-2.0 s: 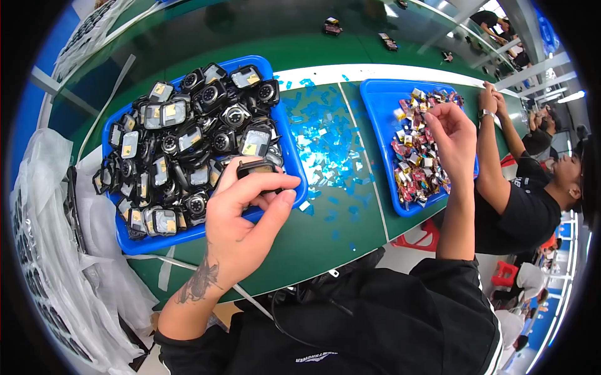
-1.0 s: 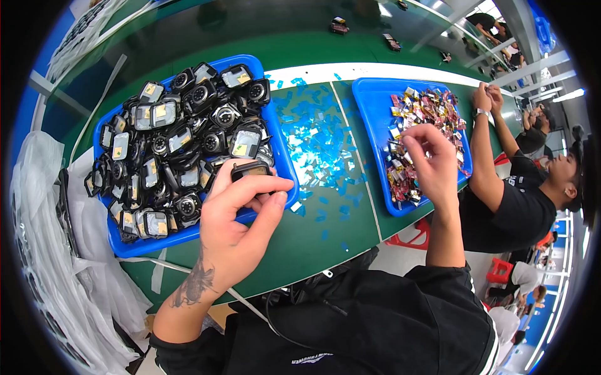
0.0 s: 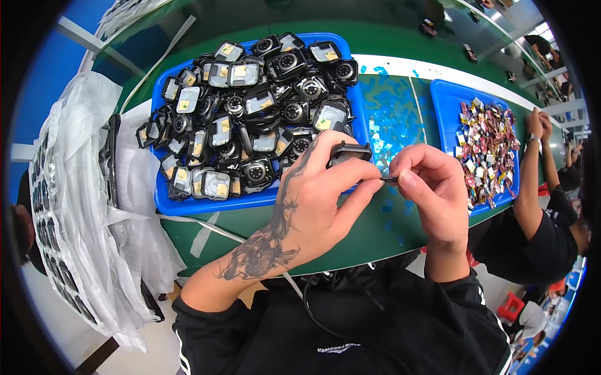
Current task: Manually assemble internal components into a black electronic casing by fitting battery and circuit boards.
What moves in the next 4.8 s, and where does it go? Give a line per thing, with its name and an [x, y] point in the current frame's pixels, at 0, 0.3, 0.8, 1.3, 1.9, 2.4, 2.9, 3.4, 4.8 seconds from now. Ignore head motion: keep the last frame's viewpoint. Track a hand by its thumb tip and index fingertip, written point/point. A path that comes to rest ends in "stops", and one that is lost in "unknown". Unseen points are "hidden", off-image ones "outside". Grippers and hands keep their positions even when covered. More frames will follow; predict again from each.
black smartwatch casing: [350, 155] [374, 182] [365, 174] [368, 153] [365, 147] [369, 153] [364, 148] [368, 155] [381, 180]
red circuit board with battery: [388, 180] [397, 193] [399, 181] [393, 167] [367, 176] [368, 181] [363, 183] [383, 174] [387, 183]
left hand: [371, 186]/[367, 177] [363, 193]/[378, 181] [365, 185]/[375, 174] [358, 168]/[372, 124] [362, 173]/[366, 122] [362, 176]/[370, 129] [354, 159]/[354, 113] [351, 169]/[371, 139] [371, 197]/[378, 175]
right hand: [402, 174]/[398, 172] [396, 180]/[389, 190] [407, 147]/[406, 137] [413, 169]/[413, 153] [379, 165]/[377, 158] [377, 164]/[379, 157] [359, 192]/[393, 158] [387, 176]/[399, 155] [394, 189]/[415, 164]

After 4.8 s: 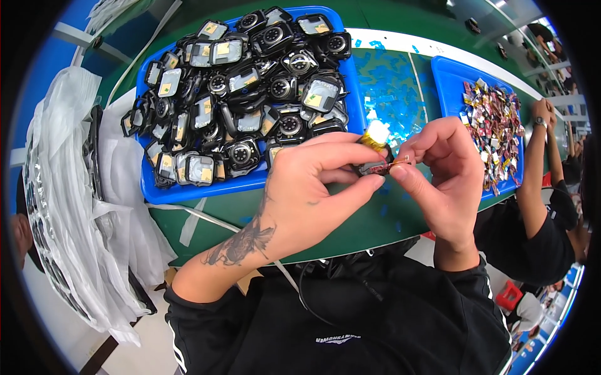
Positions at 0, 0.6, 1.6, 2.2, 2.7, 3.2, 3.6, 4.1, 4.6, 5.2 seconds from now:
black smartwatch casing: [374, 161] [367, 145] [379, 8] [430, 9] stops
red circuit board with battery: [381, 165] [370, 154] [373, 5] [426, 6] stops
black smartwatch casing: hidden hidden hidden [338, 146] [347, 140] [332, 140] [355, 153] [343, 158] [362, 176] [353, 130]
red circuit board with battery: hidden hidden hidden hidden hidden [470, 102] [393, 176] [383, 164] [390, 168] [390, 140]
left hand: [365, 180]/[374, 156] [366, 167]/[359, 131] [256, 167]/[235, 140] [315, 179]/[343, 167] [333, 136]/[358, 130] [344, 151]/[344, 126] [356, 152]/[374, 120] [366, 183]/[368, 170] [362, 180]/[372, 168] [353, 158]/[355, 94]
right hand: [391, 171]/[415, 144] [378, 163]/[401, 123] [381, 12]/[386, 4] [354, 170]/[332, 164] [401, 170]/[397, 159] [475, 114]/[477, 108] [413, 164]/[419, 157] [399, 151]/[392, 147] [398, 131]/[402, 128] [405, 150]/[404, 134]

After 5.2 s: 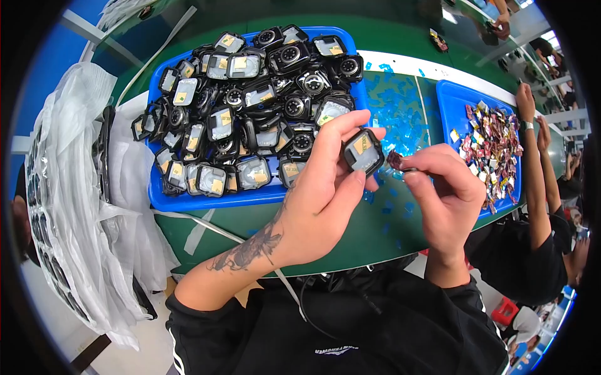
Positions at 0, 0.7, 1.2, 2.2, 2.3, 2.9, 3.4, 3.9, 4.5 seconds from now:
black smartwatch casing: [362, 152] [355, 133] [371, 143] [366, 144] [364, 156] [362, 158] [363, 158] [350, 159] [391, 30]
red circuit board with battery: [396, 162] [381, 166] [372, 177] [393, 173] [390, 180] [371, 168] [374, 165] [368, 161] [390, 24]
left hand: [362, 178]/[366, 118] [352, 158]/[346, 101] [359, 173]/[368, 117] [363, 175]/[386, 151] [359, 179]/[382, 159] [370, 183]/[377, 145] [366, 179]/[367, 117] [363, 174]/[354, 118] [232, 138]/[222, 109]
right hand: [409, 172]/[410, 157] [392, 170]/[395, 162] [378, 162]/[378, 156] [396, 174]/[402, 159] [400, 179]/[406, 168] [382, 170]/[402, 146] [381, 167]/[408, 135] [372, 167]/[387, 125] [385, 36]/[393, 26]

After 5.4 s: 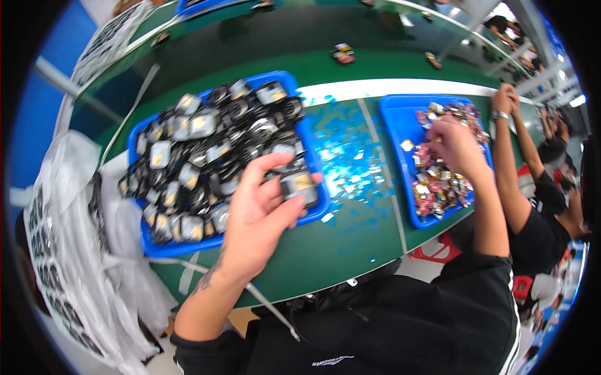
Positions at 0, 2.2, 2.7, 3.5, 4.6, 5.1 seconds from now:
black smartwatch casing: [299, 187] [315, 183] [317, 183] [323, 185] [323, 211] [320, 199]
red circuit board with battery: [429, 142] [315, 206] [316, 218] [318, 224] [338, 211] [329, 207]
left hand: [302, 199]/[289, 156] [313, 204]/[315, 158] [316, 203]/[319, 159] [302, 206]/[281, 142] [333, 222]/[336, 213] [328, 215]/[327, 174]
right hand: [436, 144]/[437, 137] [331, 197]/[327, 188] [331, 194]/[331, 190] [307, 247]/[318, 228] [351, 206]/[352, 207] [347, 207]/[362, 177]

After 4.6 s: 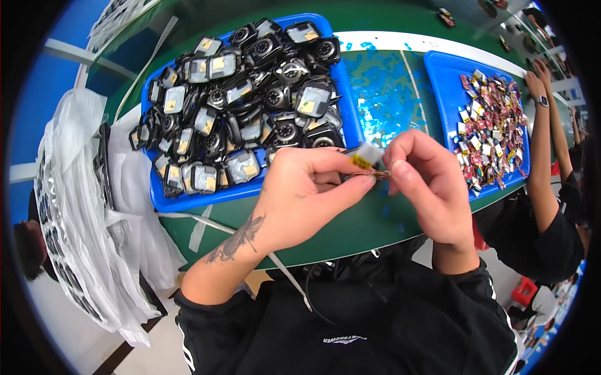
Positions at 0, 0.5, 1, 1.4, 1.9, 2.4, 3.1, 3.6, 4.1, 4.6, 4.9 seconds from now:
black smartwatch casing: [357, 169] [355, 153] [357, 151] [272, 168] [363, 3] outside stops
red circuit board with battery: [375, 170] [367, 162] [366, 154] [278, 167] [357, 1] [396, 0] stops
black smartwatch casing: hidden hidden hidden hidden hidden [214, 108] [336, 138] [367, 185] [345, 172] [351, 181] [350, 179]
red circuit board with battery: hidden hidden hidden hidden hidden hidden [466, 124] [397, 184] [389, 183] stops
left hand: [368, 182]/[371, 173] [362, 174]/[364, 126] [357, 171]/[360, 123] [357, 161]/[334, 95] [204, 129]/[216, 103] [212, 110]/[207, 104] [359, 178]/[374, 144] [361, 184]/[389, 169] [377, 199]/[380, 181] [374, 204]/[375, 192] [375, 202]/[379, 189]
right hand: [390, 166]/[391, 168] [384, 167]/[404, 135] [373, 165]/[394, 132] [383, 150]/[396, 101] [367, 17]/[373, 3] [470, 60]/[472, 57] [479, 114]/[469, 113] [402, 143]/[386, 151] [397, 173]/[401, 152] [391, 184]/[396, 181] [395, 188]/[395, 181]

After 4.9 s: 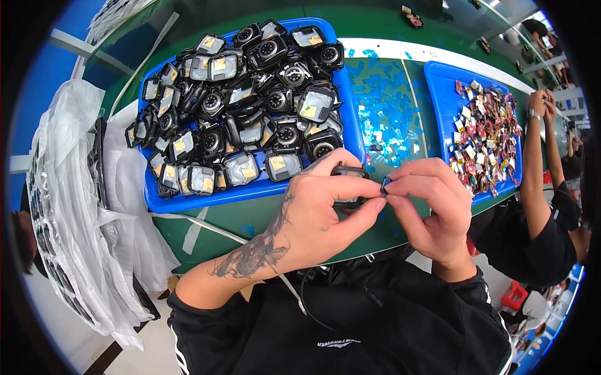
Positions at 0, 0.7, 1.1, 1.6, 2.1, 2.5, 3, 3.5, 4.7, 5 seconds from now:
black smartwatch casing: [349, 184] [348, 180] [304, 163] [303, 158] [303, 154] [301, 158] [306, 158] [337, 177] [362, 148] [363, 147]
red circuit board with battery: [384, 189] [379, 182] [358, 168] [356, 163] [355, 158] [352, 164] [351, 162] [371, 182] [364, 174] [364, 175]
red circuit board with battery: [374, 147] [374, 147] [374, 147] [374, 147] [374, 147] [370, 152] [439, 122] hidden hidden hidden
left hand: [374, 207]/[378, 195] [366, 201]/[369, 190] [341, 170]/[347, 162] [345, 169]/[348, 155] [343, 161]/[343, 149] [341, 165]/[342, 155] [343, 164]/[346, 153] [363, 195]/[373, 183] [352, 176]/[366, 123] [356, 176]/[372, 125]
right hand: [394, 193]/[395, 186] [391, 188]/[394, 180] [427, 130]/[429, 123] [393, 151]/[403, 146] [405, 148]/[404, 136] [376, 165]/[376, 158] [451, 126]/[448, 122] [376, 177]/[366, 160] [373, 166]/[374, 159] [367, 166]/[371, 161]

